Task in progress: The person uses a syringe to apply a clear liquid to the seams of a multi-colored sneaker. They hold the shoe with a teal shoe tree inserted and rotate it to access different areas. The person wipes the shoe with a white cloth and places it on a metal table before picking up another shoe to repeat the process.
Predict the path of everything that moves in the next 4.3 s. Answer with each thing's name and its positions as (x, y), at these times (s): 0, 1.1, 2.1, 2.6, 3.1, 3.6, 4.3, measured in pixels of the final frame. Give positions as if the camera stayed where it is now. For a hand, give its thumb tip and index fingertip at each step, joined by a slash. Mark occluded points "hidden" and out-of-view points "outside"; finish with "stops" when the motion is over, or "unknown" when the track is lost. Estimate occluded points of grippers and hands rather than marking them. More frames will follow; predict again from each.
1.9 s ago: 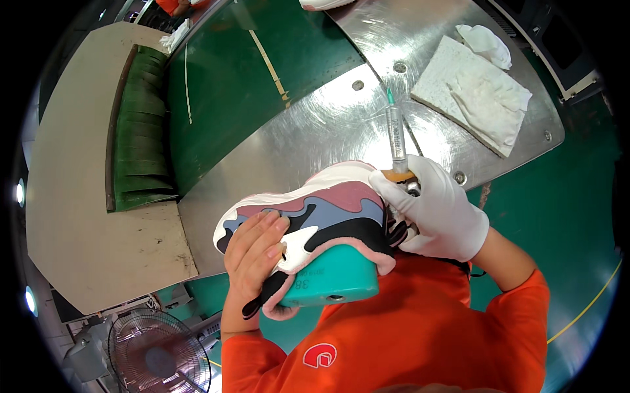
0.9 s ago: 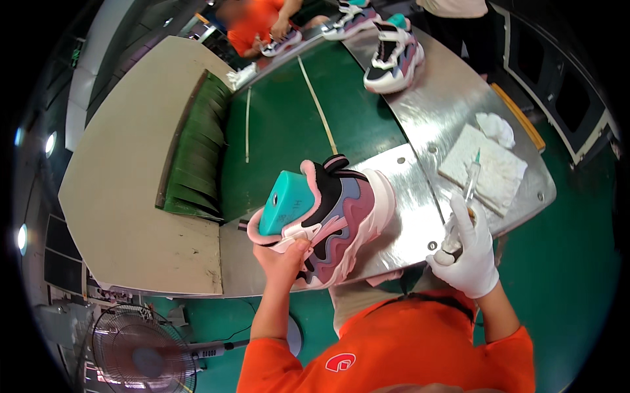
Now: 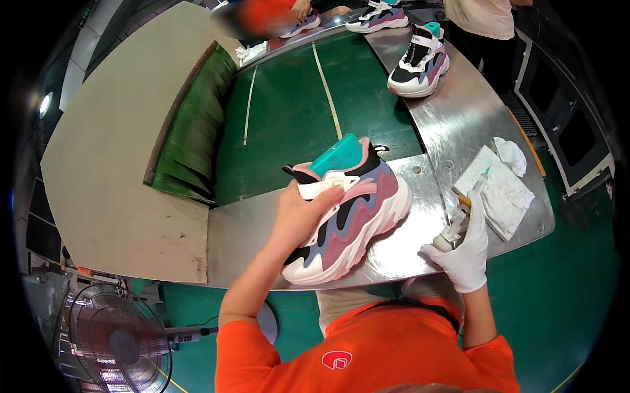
multi-colored sneaker with teal shoe tree: (346, 214) (260, 141) stops
multi-colored sneaker with teal shoe tree: (419, 64) (421, 59) (337, 214) (341, 242) (312, 251) (315, 241) (323, 246)
clear syringe with green tip: (472, 193) (490, 207) (453, 198) (474, 222) (473, 208) (348, 216) (336, 219)
left hand: (338, 188)/(322, 175) (422, 71)/(390, 55) (419, 286)/(391, 237) (347, 223)/(347, 181) (316, 285)/(318, 274) (321, 287)/(328, 279) (322, 291)/(329, 284)
right hand: (427, 248)/(471, 194) (426, 258)/(476, 214) (450, 227)/(479, 188) (458, 271)/(475, 219) (470, 264)/(477, 217) (441, 198)/(364, 203) (369, 182)/(358, 205)

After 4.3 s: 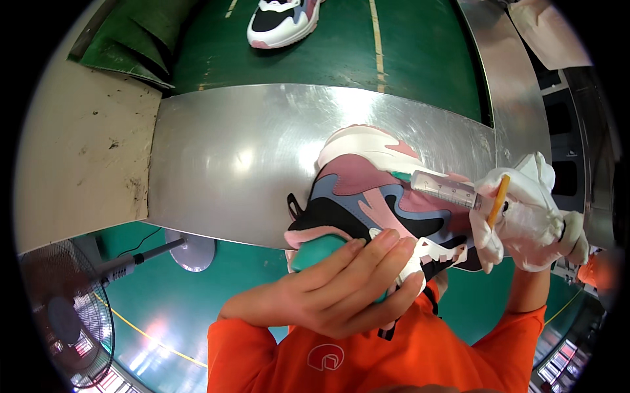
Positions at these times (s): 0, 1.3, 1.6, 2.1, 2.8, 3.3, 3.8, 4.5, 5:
multi-colored sneaker with teal shoe tree: (384, 204) (402, 203) (403, 206) (415, 209) (421, 211) (428, 213) (419, 217) stops
clear syringe with green tip: (453, 193) (489, 204) (495, 207) (511, 215) (513, 224) (520, 234) (516, 238) (498, 244) (509, 253)
left hand: (394, 283)/(409, 277) (413, 292)/(411, 267) (392, 270)/(409, 269) (411, 304)/(403, 259) (390, 265)/(399, 255) (404, 276)/(406, 254) (398, 290)/(401, 272) (395, 287)/(401, 271) (397, 284)/(404, 267)
right hand: (570, 223)/(478, 184) (584, 243)/(494, 195) (588, 241)/(510, 203) (601, 247)/(527, 209) (581, 258)/(528, 221) (565, 267)/(528, 238) (549, 276)/(521, 248) (525, 301)/(505, 256) (533, 305)/(505, 256)

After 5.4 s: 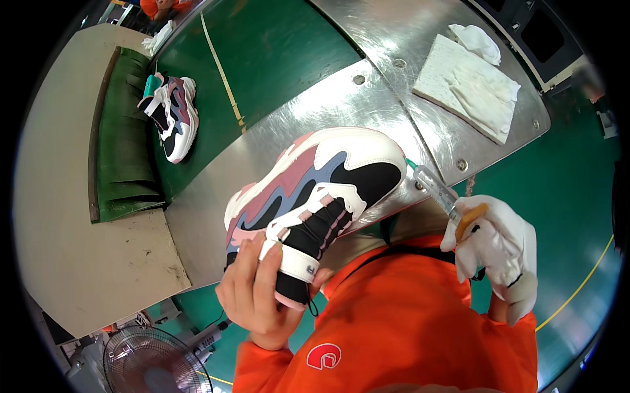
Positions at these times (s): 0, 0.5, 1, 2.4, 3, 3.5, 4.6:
multi-colored sneaker with teal shoe tree: (307, 202) (313, 171) (297, 156) (315, 202) (317, 187) (317, 188) (320, 197)
clear syringe with green tip: (439, 193) (424, 179) (411, 168) (470, 121) (456, 160) (442, 154) (447, 88)
left hand: (327, 268)/(272, 246) (295, 217)/(245, 186) (257, 156)/(236, 140) (325, 266)/(279, 256) (311, 249)/(254, 222) (312, 253)/(254, 230) (327, 261)/(275, 245)
right hand: (501, 333)/(455, 201) (461, 312)/(438, 195) (430, 281)/(420, 191) (449, 237)/(469, 133) (546, 210)/(459, 154) (508, 179)/(450, 155) (453, 223)/(447, 104)

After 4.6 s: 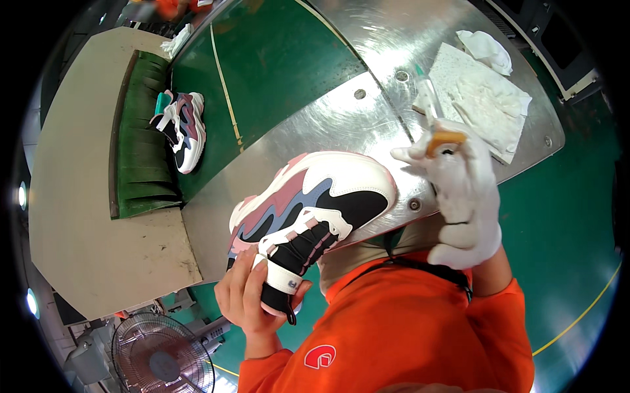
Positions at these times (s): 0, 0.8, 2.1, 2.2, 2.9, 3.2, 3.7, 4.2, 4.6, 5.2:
multi-colored sneaker with teal shoe tree: (305, 218) (309, 216) (315, 206) (315, 206) (316, 205) (318, 203) (317, 202) (318, 204) (319, 192) (323, 201)
clear syringe with green tip: (432, 108) (477, 76) (433, 178) (431, 177) (431, 180) (435, 180) (458, 156) (465, 101) (483, 84) (436, 34)
left hand: (309, 278)/(259, 261) (313, 276)/(264, 261) (295, 261)/(245, 239) (295, 261)/(245, 240) (306, 263)/(249, 243) (307, 261)/(252, 240) (310, 258)/(261, 239) (317, 268)/(273, 243) (303, 254)/(265, 218) (318, 266)/(277, 241)
right hand: (426, 261)/(436, 125) (414, 151)/(456, 83) (465, 209)/(446, 183) (464, 206)/(444, 182) (496, 239)/(448, 192) (513, 253)/(452, 191) (504, 193)/(466, 161) (429, 227)/(461, 124) (431, 154)/(474, 90) (406, 119)/(412, 56)

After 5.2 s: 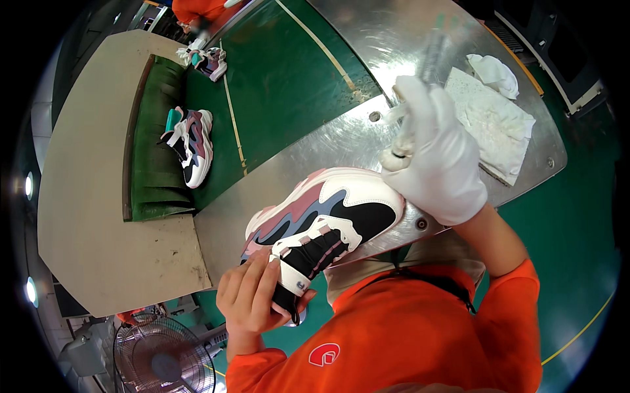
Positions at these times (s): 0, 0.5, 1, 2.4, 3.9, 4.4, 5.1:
multi-colored sneaker with teal shoe tree: (318, 226) (319, 195) (299, 211) (270, 243) (331, 224) (343, 228) (349, 234)
clear syringe with green tip: (430, 64) (496, 131) (477, 158) (255, 196) (363, 169) (376, 196) (421, 237)
left hand: (311, 285)/(274, 261) (269, 251)/(264, 186) (376, 210)/(379, 179) (228, 196)/(234, 120) (231, 187)/(246, 150) (236, 183)/(256, 153) (236, 181)/(259, 154)
right hand: (400, 150)/(404, 88) (438, 203)/(486, 139) (453, 253)/(476, 171) (412, 355)/(290, 181) (460, 166)/(422, 132) (452, 190)/(392, 193) (494, 268)/(448, 226)

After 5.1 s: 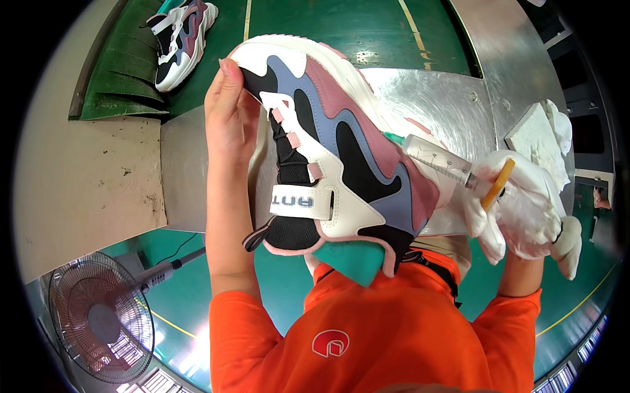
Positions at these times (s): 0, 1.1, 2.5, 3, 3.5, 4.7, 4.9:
multi-colored sneaker with teal shoe tree: (335, 157) (335, 153) (294, 146) (309, 164) (318, 162) (378, 183) (377, 180)
clear syringe with green tip: (443, 162) (481, 195) (475, 172) (475, 166) (478, 168) (486, 190) (498, 189)
left hand: (225, 59)/(258, 44) (222, 65)/(254, 61) (221, 144)/(226, 139) (254, 222)/(261, 206) (265, 222)/(280, 214) (366, 283)/(369, 260) (357, 280)/(366, 255)
right hand: (529, 205)/(466, 163) (545, 238)/(498, 199) (515, 212)/(480, 189) (507, 207)/(471, 184) (508, 202)/(471, 176) (517, 238)/(485, 189) (531, 253)/(496, 186)

